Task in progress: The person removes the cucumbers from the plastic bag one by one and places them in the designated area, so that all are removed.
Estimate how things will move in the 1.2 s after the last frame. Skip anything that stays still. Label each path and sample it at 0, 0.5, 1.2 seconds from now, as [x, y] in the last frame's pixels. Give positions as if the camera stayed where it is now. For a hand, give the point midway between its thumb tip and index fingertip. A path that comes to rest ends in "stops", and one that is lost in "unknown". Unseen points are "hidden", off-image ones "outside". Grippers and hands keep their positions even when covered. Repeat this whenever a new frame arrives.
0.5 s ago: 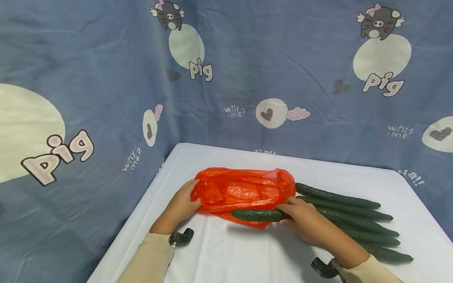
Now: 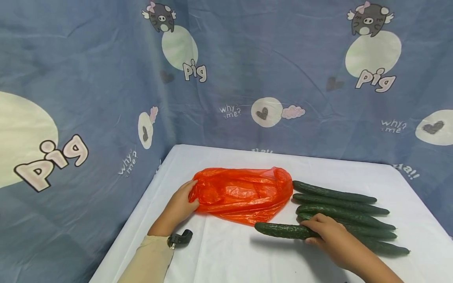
dark green cucumber: [309, 233] [334, 250] hidden
right hand: [294, 234] [319, 250] unknown

